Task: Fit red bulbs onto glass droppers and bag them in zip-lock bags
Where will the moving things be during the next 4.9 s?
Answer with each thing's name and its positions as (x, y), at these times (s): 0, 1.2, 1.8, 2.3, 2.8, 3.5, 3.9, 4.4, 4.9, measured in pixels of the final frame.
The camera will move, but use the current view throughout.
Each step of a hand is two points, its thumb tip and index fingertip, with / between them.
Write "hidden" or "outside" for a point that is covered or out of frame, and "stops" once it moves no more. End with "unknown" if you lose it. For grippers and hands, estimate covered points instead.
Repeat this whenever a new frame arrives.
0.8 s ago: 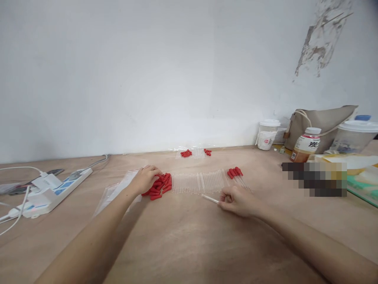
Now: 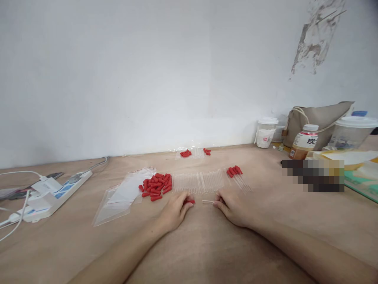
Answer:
glass dropper tube: (213, 203) (209, 206) (209, 209) (208, 209) (208, 207) (238, 182) (237, 181) hidden hidden
red rubber bulb: (191, 201) (195, 208) (195, 209) (196, 211) (196, 206) (230, 173) (231, 173) hidden hidden
left hand: (190, 201)/(193, 200) (200, 210)/(201, 213) (201, 210)/(200, 211) (202, 213)/(202, 215) (199, 207)/(201, 204) (192, 202)/(189, 204) stops
right hand: (216, 202)/(219, 205) (212, 205)/(212, 210) (211, 207)/(218, 217) (209, 208)/(216, 218) (213, 209)/(214, 211) (239, 175)/(246, 185) (237, 176)/(240, 182) (226, 174)/(229, 176) (224, 179)/(227, 182)

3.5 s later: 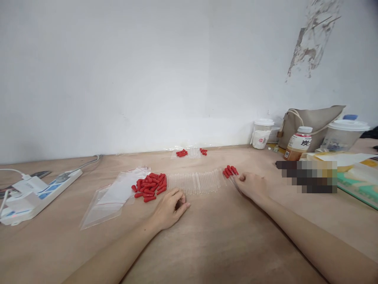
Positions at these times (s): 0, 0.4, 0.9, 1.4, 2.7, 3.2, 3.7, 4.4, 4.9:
glass dropper tube: hidden hidden hidden (217, 180) (210, 202) (209, 200) (204, 207) (204, 211) (203, 212)
red rubber bulb: hidden hidden hidden hidden (182, 199) (186, 205) (189, 206) (190, 212) (191, 213)
left hand: (187, 203)/(184, 205) (188, 202)/(184, 206) (187, 202)/(183, 207) (186, 202)/(183, 207) (180, 199)/(180, 201) (190, 205)/(192, 207) (191, 207)/(194, 207) (194, 212)/(196, 215) (195, 215)/(198, 216)
right hand: (235, 176)/(241, 186) (233, 177)/(236, 183) (222, 174)/(224, 177) (219, 179)/(222, 183) (213, 201)/(215, 203) (213, 201)/(208, 203) (209, 208)/(205, 211) (205, 210)/(204, 215) (204, 210)/(206, 220)

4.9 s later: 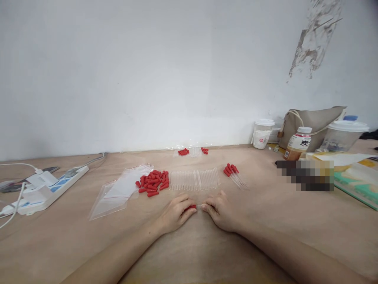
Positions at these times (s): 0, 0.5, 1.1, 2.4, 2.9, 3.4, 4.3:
glass dropper tube: (203, 207) (215, 192) (226, 179) hidden hidden hidden hidden
red rubber bulb: (192, 207) (208, 187) (221, 170) stops
glass dropper tube: hidden hidden hidden (212, 180) (204, 195) (201, 198) (201, 207)
red rubber bulb: hidden hidden hidden (165, 182) (184, 199) (186, 198) (187, 208)
left hand: (195, 209)/(198, 210) (188, 202)/(191, 193) (188, 202)/(191, 200) (166, 184)/(168, 185) (189, 202)/(188, 202) (189, 199)/(192, 195) (193, 210)/(194, 212)

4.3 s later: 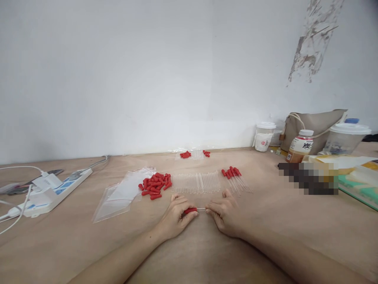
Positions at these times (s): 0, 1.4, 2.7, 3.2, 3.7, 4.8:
glass dropper tube: (205, 209) (229, 182) hidden hidden hidden hidden
red rubber bulb: (191, 210) (221, 172) stops
glass dropper tube: hidden hidden (218, 182) (217, 193) (211, 202) (205, 205)
left hand: (197, 212)/(197, 214) (191, 203)/(193, 198) (166, 185)/(165, 187) (186, 201)/(193, 191) (189, 202)/(187, 196) (194, 202)/(197, 204)
right hand: (210, 208)/(212, 216) (229, 178)/(236, 188) (220, 181)/(221, 185) (222, 196)/(214, 196) (217, 203)/(214, 206) (209, 207)/(204, 211)

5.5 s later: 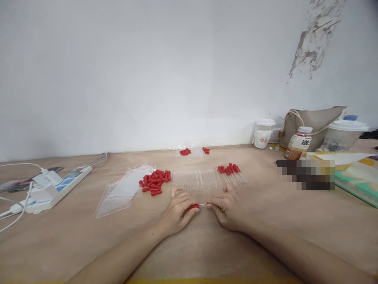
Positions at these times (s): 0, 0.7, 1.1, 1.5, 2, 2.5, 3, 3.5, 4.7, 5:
glass dropper tube: (207, 205) (221, 176) (226, 178) hidden hidden hidden hidden hidden hidden hidden
red rubber bulb: (194, 207) (213, 168) (220, 169) stops
glass dropper tube: hidden hidden hidden hidden hidden (218, 182) (204, 193) (203, 201) (204, 206) (203, 198)
red rubber bulb: hidden hidden hidden hidden hidden hidden (187, 198) (189, 198) (193, 206) (191, 197)
left hand: (198, 208)/(199, 210) (188, 202)/(193, 194) (188, 201)/(194, 203) (189, 202)/(194, 203) (162, 192)/(163, 194) (163, 189)/(163, 193) (192, 201)/(192, 199) (192, 199)/(193, 203) (196, 207)/(196, 209) (190, 199)/(194, 195)
right hand: (210, 204)/(211, 211) (225, 180)/(228, 188) (227, 173)/(232, 183) (220, 171)/(224, 179) (219, 172)/(220, 176) (220, 183)/(223, 187) (212, 196)/(207, 194) (210, 201)/(206, 205) (208, 204)/(208, 210) (210, 199)/(209, 202)

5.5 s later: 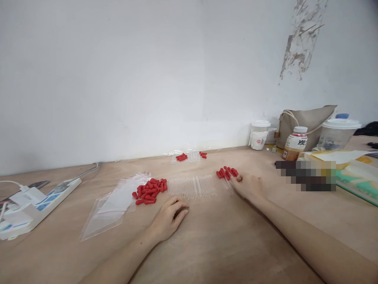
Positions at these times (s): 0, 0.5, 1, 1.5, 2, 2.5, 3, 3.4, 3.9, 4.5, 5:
glass dropper tube: hidden hidden hidden (218, 204) (216, 205) (215, 205) (209, 211) (205, 212) (205, 215) (206, 220) (220, 192)
red rubber bulb: hidden hidden hidden hidden hidden (170, 206) (190, 209) (189, 210) (192, 217) (192, 221) (209, 184)
left hand: (186, 210)/(190, 210) (187, 210)/(191, 210) (186, 212)/(190, 213) (152, 205)/(152, 200) (147, 201)/(148, 202) (166, 205)/(167, 209) (190, 212)/(197, 210) (193, 212)/(194, 216) (195, 218)/(198, 222) (198, 223)/(199, 225) (179, 213)/(178, 207)
right hand: (233, 177)/(237, 186) (221, 182)/(223, 188) (214, 181)/(214, 181) (221, 206)/(220, 208) (221, 207)/(220, 209) (219, 206)/(218, 209) (214, 212)/(214, 215) (210, 214)/(210, 217) (211, 214)/(211, 220) (207, 216)/(210, 225) (225, 195)/(227, 200)

